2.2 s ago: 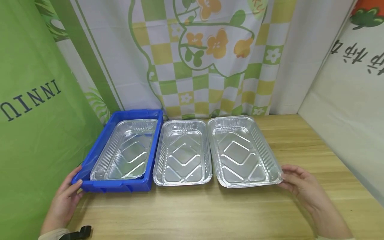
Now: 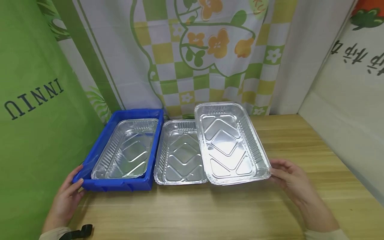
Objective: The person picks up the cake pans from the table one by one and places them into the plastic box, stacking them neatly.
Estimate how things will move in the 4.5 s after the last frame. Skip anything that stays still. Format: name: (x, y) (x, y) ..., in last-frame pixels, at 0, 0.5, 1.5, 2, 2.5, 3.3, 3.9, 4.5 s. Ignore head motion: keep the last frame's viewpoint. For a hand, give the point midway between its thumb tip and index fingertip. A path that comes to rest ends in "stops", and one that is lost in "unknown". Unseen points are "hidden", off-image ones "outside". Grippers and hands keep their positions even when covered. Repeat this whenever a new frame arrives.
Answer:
aluminum foil cake pan: (230, 143) (225, 143) (212, 143) (203, 144) (201, 144) (186, 142) (176, 142) (164, 138)
left hand: (87, 170) (87, 171) (87, 171) (87, 171) (99, 166) stops
right hand: (270, 166) (265, 166) (251, 164) (243, 162) (244, 162) (227, 159) (214, 158) (197, 157)

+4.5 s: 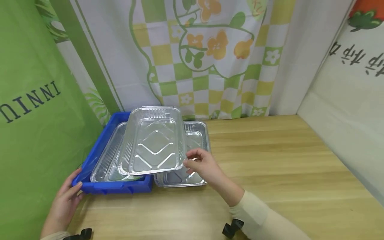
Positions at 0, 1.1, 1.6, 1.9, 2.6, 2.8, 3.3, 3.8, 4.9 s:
aluminum foil cake pan: (154, 141) (125, 145) (129, 149) stops
right hand: (187, 159) (157, 159) (156, 169) (161, 168) (185, 161) (194, 161) (212, 163) (217, 171) (214, 168)

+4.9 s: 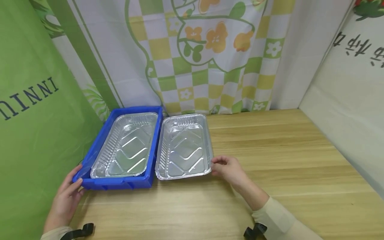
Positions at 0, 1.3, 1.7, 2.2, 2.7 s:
aluminum foil cake pan: (184, 147) (188, 133) (184, 126) (179, 125) (180, 126)
left hand: (86, 170) (87, 170) (86, 170) (87, 170) (99, 163)
right hand: (213, 164) (220, 151) (220, 148) (214, 148) (214, 149)

